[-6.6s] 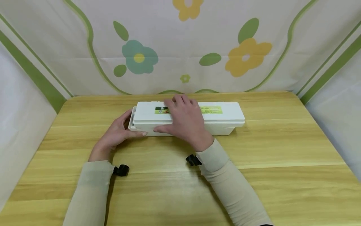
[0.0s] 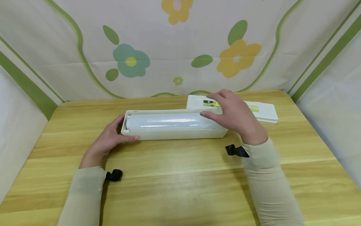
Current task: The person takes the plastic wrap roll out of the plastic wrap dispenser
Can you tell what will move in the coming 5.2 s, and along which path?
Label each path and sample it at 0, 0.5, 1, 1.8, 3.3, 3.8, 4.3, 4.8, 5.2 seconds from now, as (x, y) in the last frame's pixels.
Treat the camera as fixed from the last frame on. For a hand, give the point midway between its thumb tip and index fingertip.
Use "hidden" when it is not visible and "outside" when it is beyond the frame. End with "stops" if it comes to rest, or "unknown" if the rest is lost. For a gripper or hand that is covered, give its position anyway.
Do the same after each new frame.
plastic wrap roll: (175, 121) (175, 121) (175, 121) (175, 121) (175, 121) (176, 122) (174, 119) (177, 109) (179, 112)
right hand: (206, 107) (186, 116) (183, 119) (180, 122) (176, 122) (176, 122) (177, 120) (178, 111) (180, 114)

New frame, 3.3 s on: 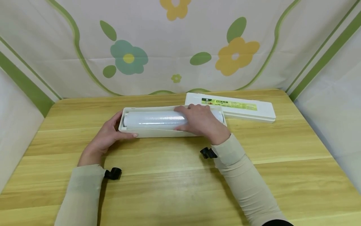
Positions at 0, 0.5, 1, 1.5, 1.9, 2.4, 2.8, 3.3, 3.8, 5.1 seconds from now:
plastic wrap roll: (173, 119) (174, 119) (172, 116) (175, 106) (178, 109) (189, 112) (199, 112) (207, 112) (214, 115) (226, 124)
right hand: (174, 120) (174, 120) (176, 118) (176, 108) (178, 111) (189, 114) (198, 114) (207, 114) (214, 116) (227, 126)

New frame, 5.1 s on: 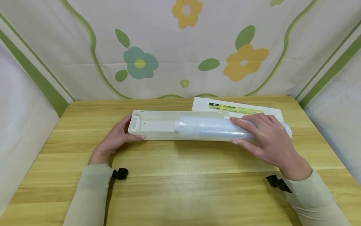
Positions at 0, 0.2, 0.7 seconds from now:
plastic wrap roll: (233, 129) (233, 129) (237, 135)
right hand: (234, 132) (235, 132) (238, 138)

